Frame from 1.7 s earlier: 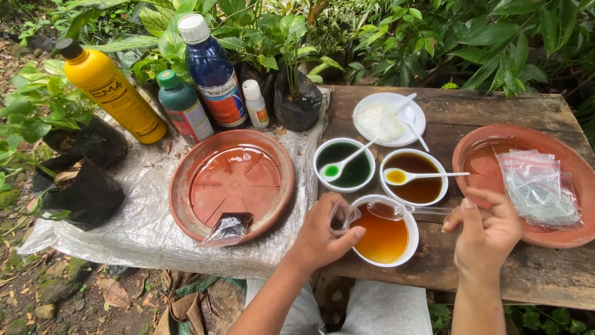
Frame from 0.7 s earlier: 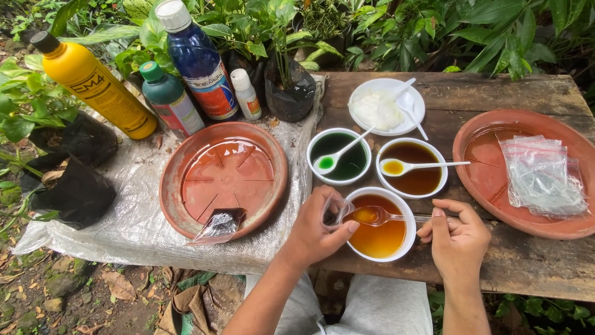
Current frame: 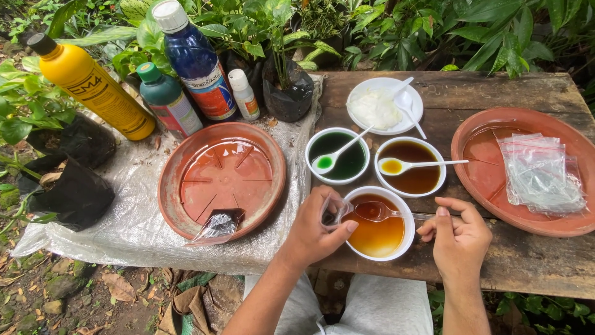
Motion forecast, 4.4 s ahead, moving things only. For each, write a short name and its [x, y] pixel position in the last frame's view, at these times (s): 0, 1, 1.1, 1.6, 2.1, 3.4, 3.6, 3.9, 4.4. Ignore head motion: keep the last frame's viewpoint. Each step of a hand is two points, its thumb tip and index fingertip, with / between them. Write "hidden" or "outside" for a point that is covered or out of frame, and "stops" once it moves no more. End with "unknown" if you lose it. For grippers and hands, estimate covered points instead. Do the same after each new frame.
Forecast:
clear plastic spoon: [403, 215] [404, 218] [405, 219] [410, 208] [396, 205] [371, 206] [412, 193] [408, 218] [402, 219]
right hand: [442, 206]/[435, 202] [446, 210]/[442, 203] [447, 210]/[441, 204] [466, 198]/[462, 192] [446, 185]/[443, 179] [395, 196]/[384, 187] [471, 176]/[466, 173] [452, 208]/[447, 203] [438, 209]/[434, 204]

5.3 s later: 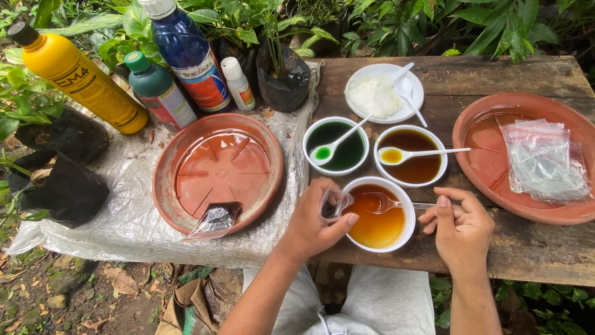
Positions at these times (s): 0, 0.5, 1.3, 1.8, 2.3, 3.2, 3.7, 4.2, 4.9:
clear plastic spoon: [406, 205] [407, 204] [410, 204] [410, 191] [395, 193] [368, 202] [364, 204] [432, 180] [410, 207]
right hand: [440, 197]/[434, 192] [446, 196]/[438, 193] [452, 193]/[445, 189] [472, 173]/[467, 168] [438, 172]/[432, 163] [380, 201]/[376, 194] [384, 214]/[371, 201] [463, 195]/[456, 187] [436, 209]/[430, 207]

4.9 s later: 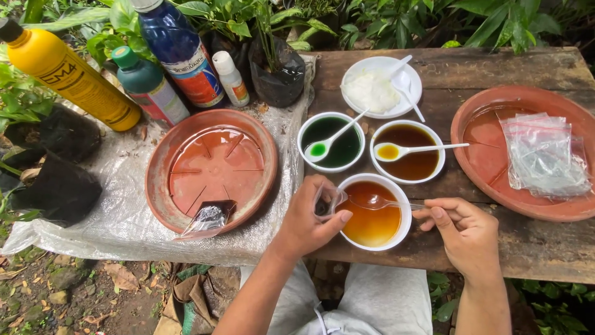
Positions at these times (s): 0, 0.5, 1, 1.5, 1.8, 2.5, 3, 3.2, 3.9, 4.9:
clear plastic spoon: [405, 205] [402, 200] [403, 200] [402, 201] [401, 202] [399, 193] [381, 199] [376, 199] [351, 209] [405, 199]
right hand: [431, 207]/[425, 204] [430, 205]/[425, 202] [433, 205]/[428, 202] [433, 207]/[428, 204] [432, 207]/[427, 203] [452, 194]/[445, 190] [425, 203]/[417, 192] [415, 201]/[406, 191] [386, 222]/[354, 209] [441, 204]/[434, 200]

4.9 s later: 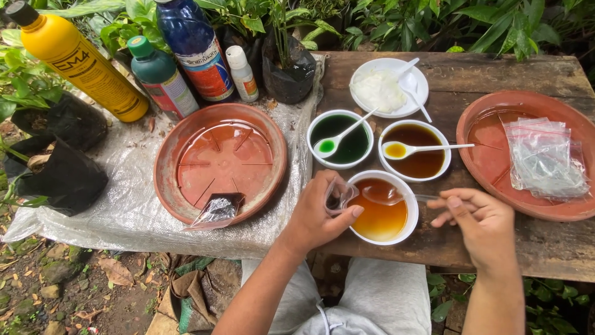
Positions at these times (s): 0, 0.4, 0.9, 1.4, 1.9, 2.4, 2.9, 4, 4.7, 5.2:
clear plastic spoon: [412, 196] [407, 206] [406, 200] [408, 194] [407, 197] [409, 200] [408, 199] [414, 192] [390, 192] [368, 192]
right hand: [447, 201]/[440, 197] [436, 205]/[430, 202] [433, 202]/[428, 198] [436, 199]/[432, 195] [438, 201]/[432, 199] [433, 203]/[428, 200] [435, 203]/[430, 199] [461, 196]/[456, 194] [430, 189]/[420, 184] [390, 198]/[379, 186]

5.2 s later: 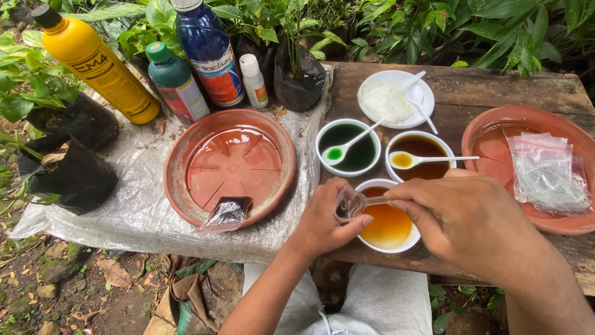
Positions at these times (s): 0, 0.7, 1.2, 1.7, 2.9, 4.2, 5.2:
clear plastic spoon: [379, 200] [429, 192] [423, 210] [413, 206] [413, 211] [411, 209] [373, 212]
small clear zip bag: [348, 205] [333, 203] [318, 227] [317, 249] [332, 203] [339, 206] [340, 211]
left hand: [369, 216]/[353, 200] [351, 204]/[344, 193] [317, 207]/[323, 187] [324, 239]/[327, 211] [351, 211]/[341, 197] [355, 220]/[344, 201] [357, 221]/[344, 205]
right hand: [401, 206]/[390, 195] [476, 187]/[474, 179] [462, 211]/[458, 207] [444, 219]/[441, 215] [440, 217]/[440, 213] [455, 217]/[456, 211] [384, 225]/[378, 213]

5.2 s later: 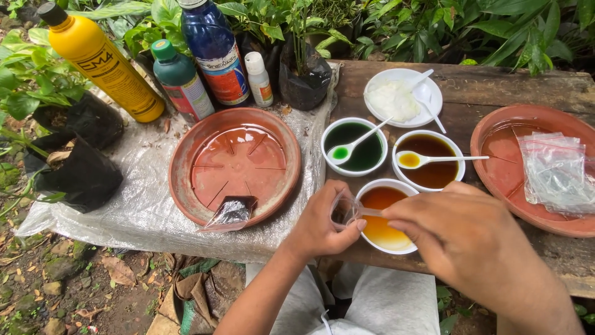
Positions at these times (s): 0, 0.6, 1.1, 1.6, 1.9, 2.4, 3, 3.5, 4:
clear plastic spoon: [379, 213] [425, 196] [422, 212] [415, 218] stops
small clear zip bag: [345, 211] [316, 210] [301, 216] [318, 225] [284, 226] [221, 211] [198, 169] [199, 180] [194, 183]
left hand: [362, 222]/[350, 206] [317, 190]/[320, 183] [293, 212]/[319, 186] [296, 195]/[307, 191] [272, 203]/[267, 198] [188, 192]/[195, 192] [179, 157]/[183, 157] [190, 168]/[193, 161] [181, 170]/[189, 168]
right hand: [392, 227]/[385, 214] [469, 203]/[467, 197] [446, 219]/[452, 209] [396, 270]/[417, 218] [293, 217]/[293, 218] [232, 186]/[229, 191] [199, 152]/[196, 157] [196, 166]/[190, 169] [199, 178]/[199, 183]

